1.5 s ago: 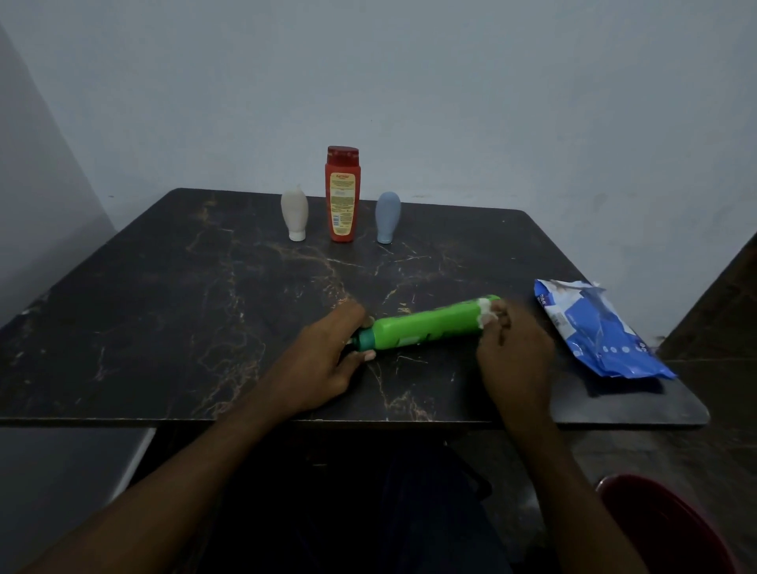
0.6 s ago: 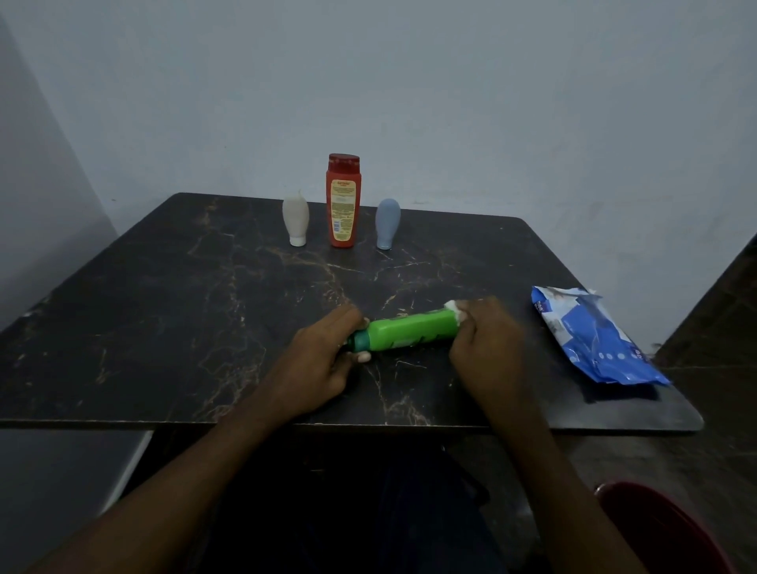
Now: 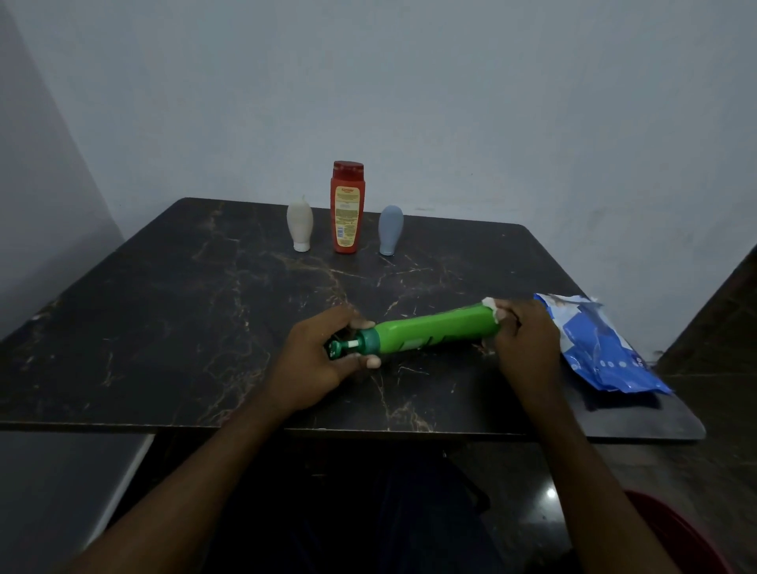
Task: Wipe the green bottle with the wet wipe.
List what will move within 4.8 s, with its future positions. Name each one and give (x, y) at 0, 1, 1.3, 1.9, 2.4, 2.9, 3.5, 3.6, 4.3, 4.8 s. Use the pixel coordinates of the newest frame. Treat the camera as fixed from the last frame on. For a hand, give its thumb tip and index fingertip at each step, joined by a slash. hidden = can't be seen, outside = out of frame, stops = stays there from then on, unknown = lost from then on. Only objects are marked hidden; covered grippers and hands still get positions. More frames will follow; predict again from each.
green pump bottle: (426, 330) (347, 301) (348, 330) (348, 331) (353, 322) (359, 326) (356, 322) (353, 320) (350, 308) (351, 311)
crumpled white wet wipe: (492, 309) (426, 315) (436, 311) (414, 311) (426, 326) (437, 311) (427, 301) (424, 299) (443, 274) (442, 270)
left hand: (379, 360)/(370, 326) (387, 325)/(376, 242) (388, 355)/(384, 284) (383, 359)/(381, 293) (387, 346)/(376, 282) (395, 351)/(384, 288) (395, 344)/(378, 282) (393, 341)/(377, 281) (378, 325)/(364, 274) (380, 327)/(367, 279)
right hand: (509, 314)/(500, 309) (436, 316)/(430, 310) (449, 320)/(447, 310) (417, 318)/(421, 309) (431, 330)/(425, 333) (436, 313)/(428, 303) (433, 325)/(428, 305) (434, 329)/(429, 313) (451, 280)/(448, 262) (451, 273)/(445, 261)

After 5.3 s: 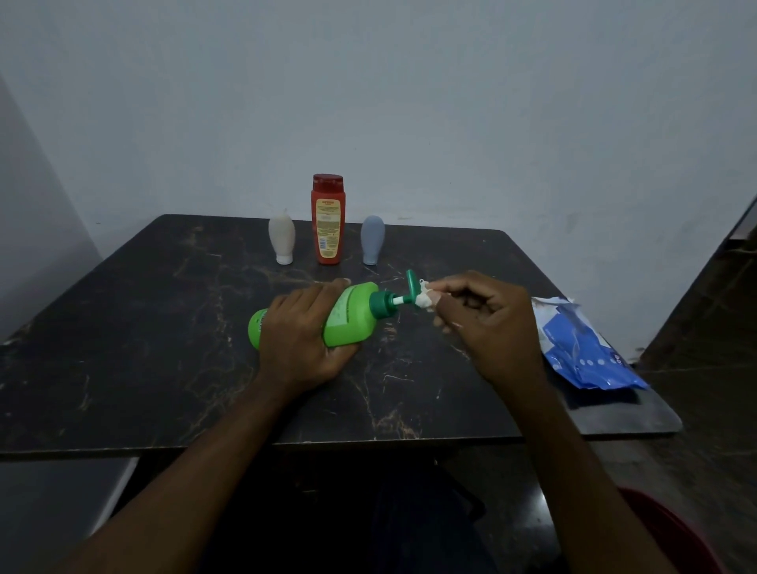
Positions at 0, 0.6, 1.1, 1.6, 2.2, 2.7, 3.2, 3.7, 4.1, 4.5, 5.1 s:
green pump bottle: (330, 317) (330, 318) (330, 318) (330, 317) (332, 316) (283, 282) (295, 297) stops
crumpled white wet wipe: (425, 296) (434, 281) (412, 284) (412, 268) (425, 291) (403, 309) (340, 305) (318, 305) (319, 308) (329, 292) (318, 317)
left hand: (359, 333)/(344, 285) (361, 332)/(345, 285) (361, 333)/(345, 285) (360, 331)/(344, 283) (361, 331)/(345, 281) (250, 242)/(292, 254) (259, 264)/(291, 281) (267, 266)/(291, 282) (278, 271)/(284, 279) (279, 273)/(288, 279) (279, 273)/(292, 280)
right hand: (435, 294)/(430, 286) (443, 284)/(441, 276) (425, 290)/(426, 284) (422, 277)/(421, 272) (428, 297)/(430, 301) (409, 313)/(408, 307) (350, 305)/(351, 298) (325, 307)/(322, 302) (325, 305)/(323, 302) (336, 292)/(332, 282) (325, 319)/(322, 317)

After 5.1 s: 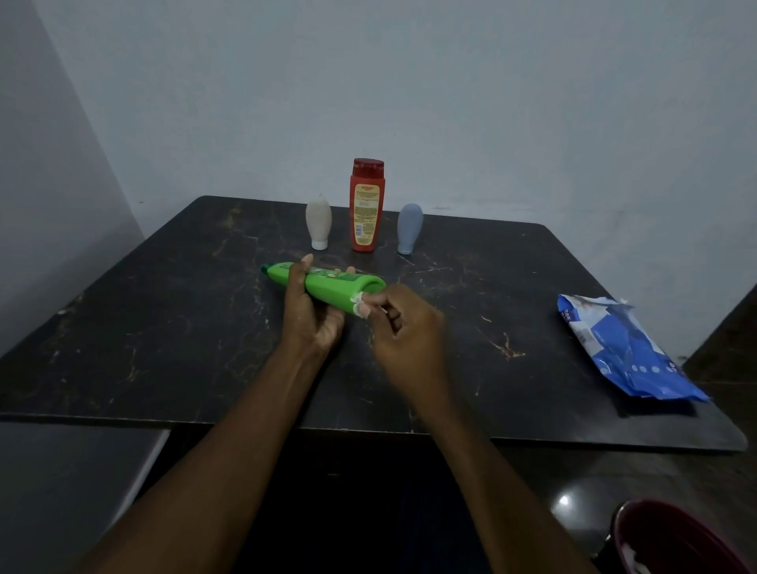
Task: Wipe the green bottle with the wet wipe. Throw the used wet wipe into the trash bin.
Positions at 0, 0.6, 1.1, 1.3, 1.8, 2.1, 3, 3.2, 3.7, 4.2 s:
green pump bottle: (330, 285) (329, 285) (333, 286) (332, 288) (351, 290) (396, 257) (454, 210) (453, 213) (448, 206) (448, 206)
crumpled white wet wipe: (360, 304) (385, 303) (376, 316) (378, 300) (416, 291) (408, 278) (459, 227) (458, 230) (472, 218) (529, 169)
left hand: (318, 258)/(329, 266) (319, 258)/(326, 264) (327, 259)/(334, 264) (327, 262)/(337, 263) (353, 260)/(370, 265) (407, 228)/(411, 221) (469, 188)/(467, 165) (469, 192)/(467, 168) (471, 187)/(447, 159) (528, 164)/(522, 146)
right hand: (366, 307)/(364, 305) (390, 305)/(389, 304) (384, 318)/(381, 316) (385, 299)/(386, 299) (420, 293)/(415, 283) (410, 282)/(409, 276) (461, 228)/(462, 228) (459, 229)/(460, 231) (474, 215)/(473, 218) (536, 164)/(535, 169)

